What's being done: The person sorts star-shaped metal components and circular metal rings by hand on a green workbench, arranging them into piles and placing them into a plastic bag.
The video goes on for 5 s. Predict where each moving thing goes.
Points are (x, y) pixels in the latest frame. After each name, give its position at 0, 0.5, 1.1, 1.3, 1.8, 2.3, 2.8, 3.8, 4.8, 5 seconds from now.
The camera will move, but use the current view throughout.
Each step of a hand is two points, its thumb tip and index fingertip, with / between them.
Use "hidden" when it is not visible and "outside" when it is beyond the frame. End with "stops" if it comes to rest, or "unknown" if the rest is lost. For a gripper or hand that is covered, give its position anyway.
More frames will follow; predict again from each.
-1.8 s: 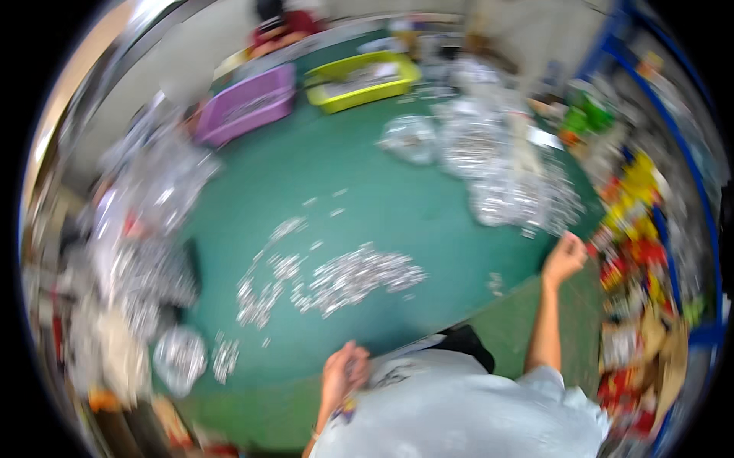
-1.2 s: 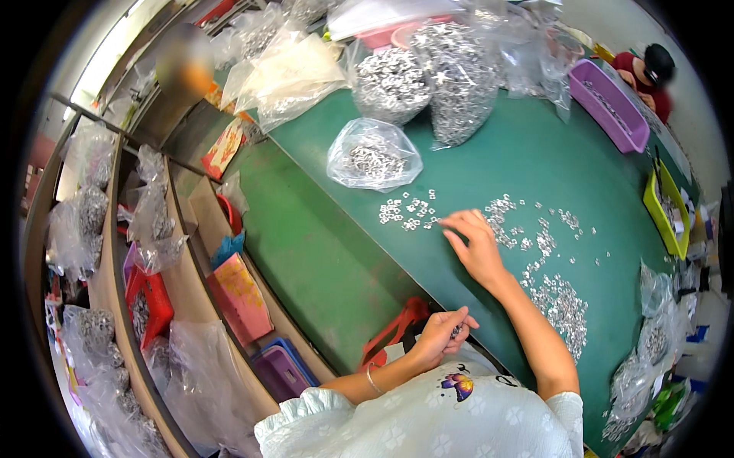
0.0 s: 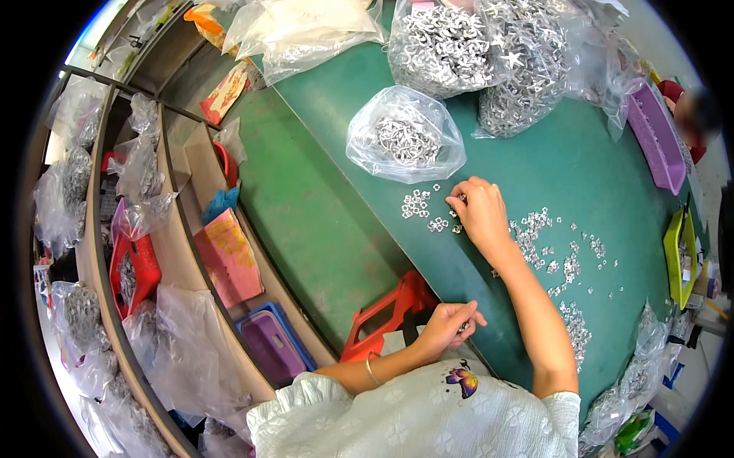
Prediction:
small bunch of silver clover-shaped pieces: (461, 198) (460, 201) (462, 213) (485, 204) (481, 230) (439, 226) (457, 240) hidden (496, 212) (499, 210)
right hand: (451, 201)/(456, 198) (453, 202)/(458, 195) (460, 219)/(460, 207) (468, 210)/(466, 203) (465, 229)/(465, 224) (432, 229)/(437, 219) (452, 245)/(458, 234) (435, 201)/(432, 194) (471, 204)/(478, 202) (504, 194)/(500, 197)

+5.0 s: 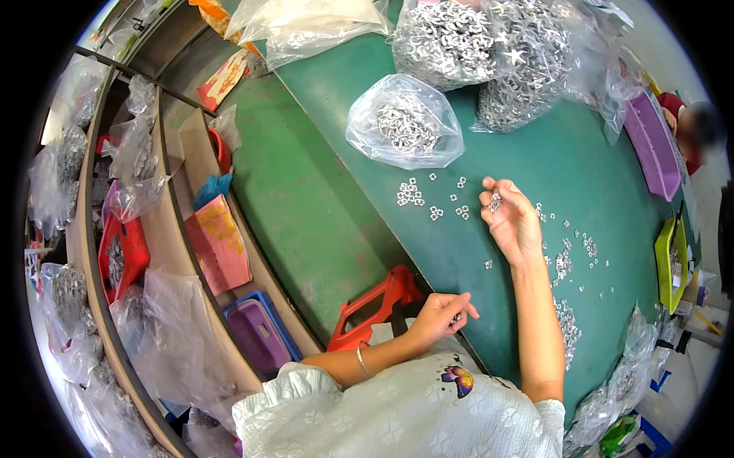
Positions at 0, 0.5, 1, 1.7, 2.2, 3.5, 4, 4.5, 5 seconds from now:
handful of small silver metal pieces: (455, 318) (456, 325) (466, 339) (475, 351) (465, 340) (464, 294) (466, 293) (443, 277) (449, 286)
small bunch of silver clover-shaped pieces: (494, 202) (560, 318) (561, 345) hidden hidden hidden hidden hidden hidden
left hand: (468, 293)/(474, 318) (469, 298)/(473, 323) (481, 316)/(482, 339) (490, 334)/(491, 350) (480, 320)/(483, 336) (476, 292)/(481, 285) (478, 291)/(482, 283) (461, 271)/(466, 262) (467, 277)/(472, 272)
right hand: (500, 186)/(496, 188) (558, 313)/(557, 302) (552, 360)/(562, 348) (518, 334)/(527, 324) (527, 313)/(537, 303) (543, 311)/(552, 305) (543, 311)/(549, 307) (487, 291)/(493, 281) (546, 332)/(554, 328)

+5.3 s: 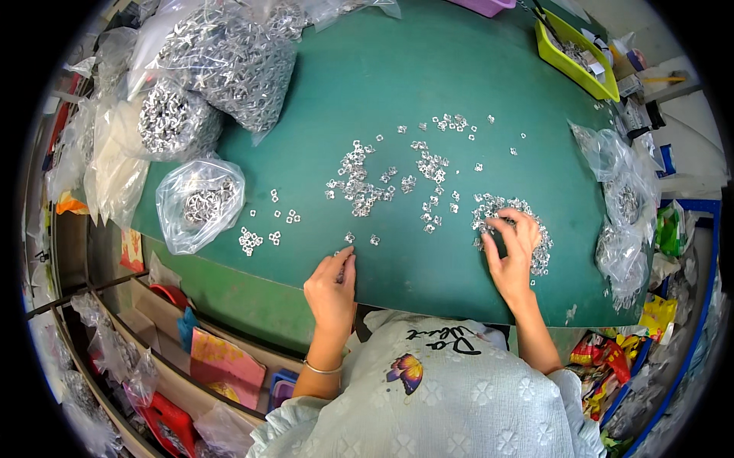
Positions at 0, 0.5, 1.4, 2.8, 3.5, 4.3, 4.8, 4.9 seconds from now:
handful of small silver metal pieces: (341, 276) (324, 275) (363, 261) (354, 241) (325, 255) (351, 265) (368, 271) (370, 272)
cluster of small silver metal pieces: (431, 166) (431, 166) (420, 222) (410, 232) (410, 232) (419, 207) (447, 189) (466, 179)
left hand: (351, 257)/(348, 249) (334, 256)/(331, 246) (374, 239)/(365, 223) (367, 223)/(359, 209) (333, 237)/(325, 228) (364, 250)/(361, 231) (377, 250)/(375, 236) (389, 256)/(390, 245)
right hand: (491, 236)/(495, 222) (485, 236)/(486, 223) (424, 236)/(413, 206) (402, 186)/(403, 174) (396, 183)/(393, 173) (401, 249)/(385, 219) (443, 224)/(430, 199) (459, 218)/(449, 194)

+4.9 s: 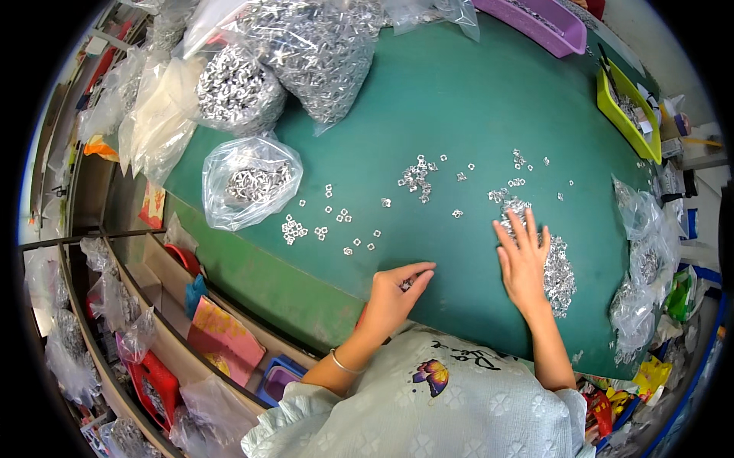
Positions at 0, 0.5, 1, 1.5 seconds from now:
left hand: (428, 272)/(431, 262) (435, 280)/(443, 277) (433, 277)/(440, 267) (427, 268)/(429, 255)
right hand: (498, 249)/(495, 224) (467, 246)/(474, 212) (448, 216)/(452, 185) (463, 250)/(463, 214)

